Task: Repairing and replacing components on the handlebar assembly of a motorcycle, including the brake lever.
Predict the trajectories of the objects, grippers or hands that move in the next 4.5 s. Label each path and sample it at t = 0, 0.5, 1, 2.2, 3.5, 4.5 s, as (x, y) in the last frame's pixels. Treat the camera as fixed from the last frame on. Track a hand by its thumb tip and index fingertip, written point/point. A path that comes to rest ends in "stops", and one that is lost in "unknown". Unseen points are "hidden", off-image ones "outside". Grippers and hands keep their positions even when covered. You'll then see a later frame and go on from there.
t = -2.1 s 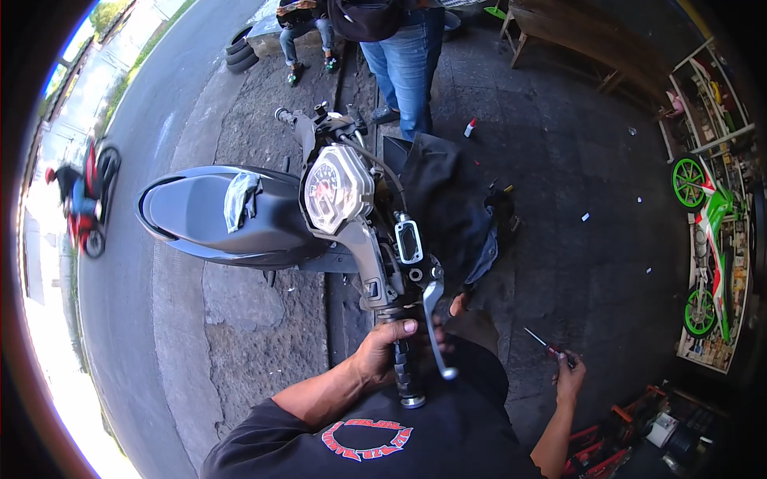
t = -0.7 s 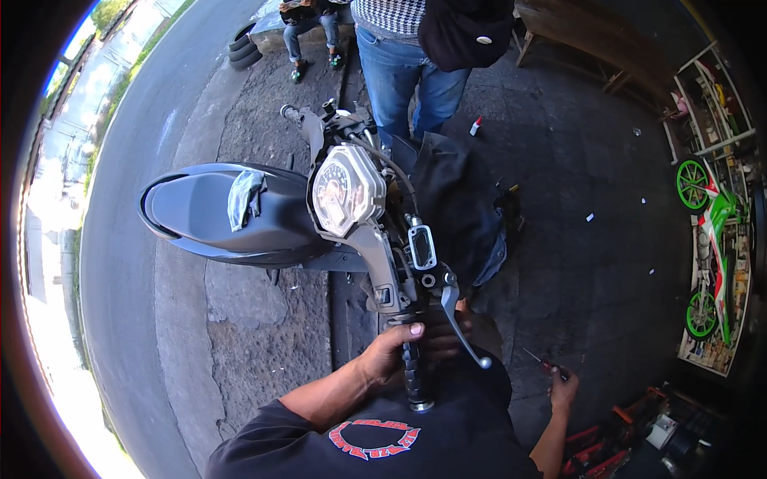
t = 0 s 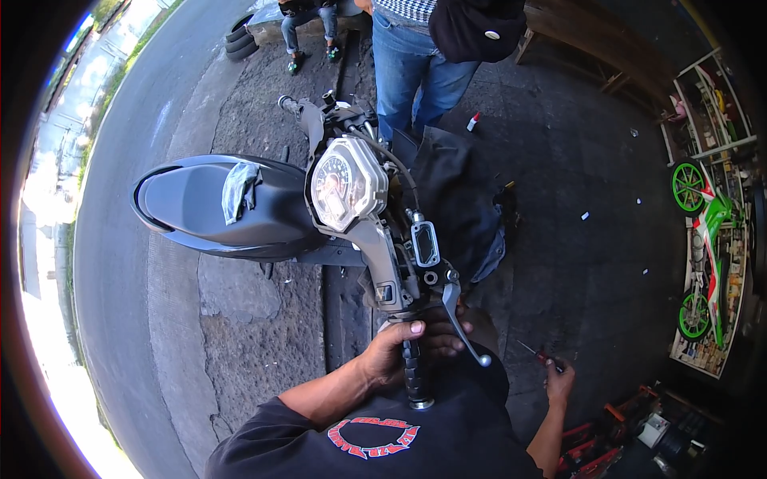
red and black handled screwdriver: (543, 358) (539, 356) (538, 357) (559, 330) (541, 285) (526, 285)
left hand: (422, 327)/(458, 313) (423, 327)/(456, 310) (425, 329)/(449, 317) (430, 325)/(454, 309) (432, 321)/(461, 308) (436, 318)/(451, 316)
right hand: (551, 360)/(554, 360) (546, 360)/(552, 357) (545, 361)/(550, 359) (566, 339)/(574, 327) (579, 317)/(587, 271) (570, 313)/(569, 269)

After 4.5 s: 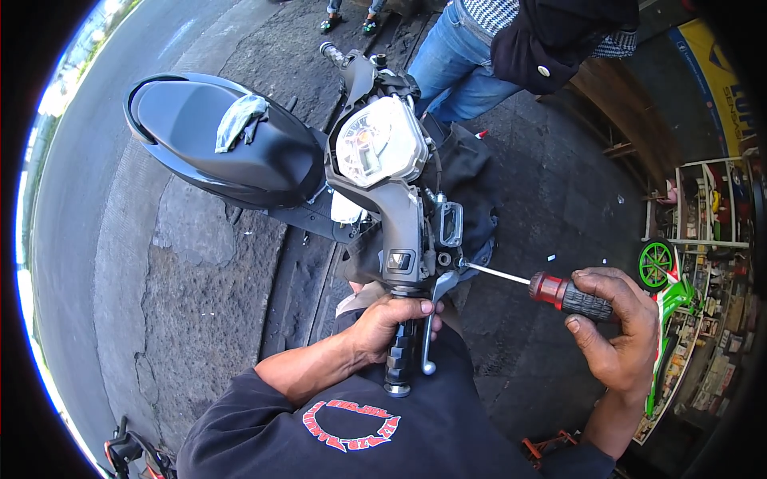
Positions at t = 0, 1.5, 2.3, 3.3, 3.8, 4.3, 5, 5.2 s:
red and black handled screwdriver: (542, 286) (536, 272) (527, 260) (539, 233) (534, 244) (535, 240) (526, 256) (530, 249)
silver brake lever: (430, 320) (432, 318) (449, 313) (450, 299) stops
left hand: (427, 304)/(438, 306) (429, 303)/(445, 307) (442, 303)/(472, 289) (453, 303)/(474, 305) stops
right hand: (573, 321)/(586, 279) (583, 303)/(575, 264) (575, 263)/(561, 215) (602, 244)/(570, 208) (589, 254)/(566, 211) (591, 253)/(570, 206) (580, 266)/(559, 226) (586, 260)/(560, 219)

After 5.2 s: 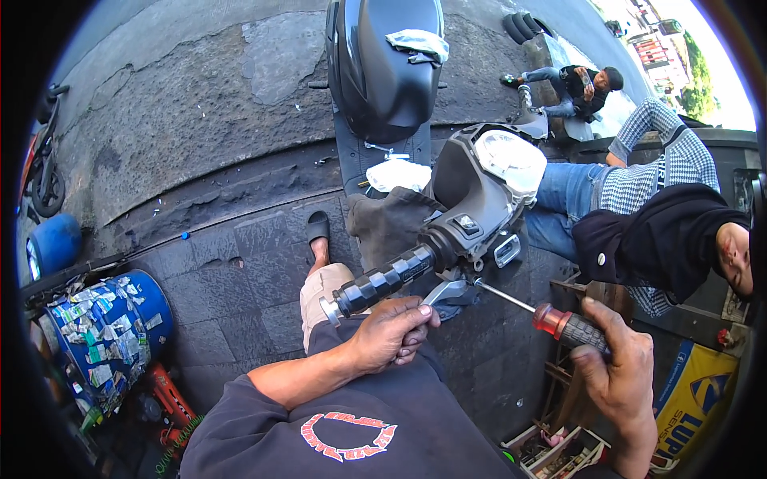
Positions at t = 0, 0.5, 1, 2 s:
red and black handled screwdriver: (544, 317) (543, 314) (533, 370) (382, 412)
silver brake lever: (429, 301) (420, 309) (421, 307) (408, 286)
left hand: (427, 306)/(435, 324) (419, 298)/(429, 323) (422, 259)/(422, 307) (408, 270)/(404, 289)
right hand: (570, 358)/(585, 313) (563, 352)/(588, 309) (538, 399)/(562, 385) (389, 422)/(389, 421)

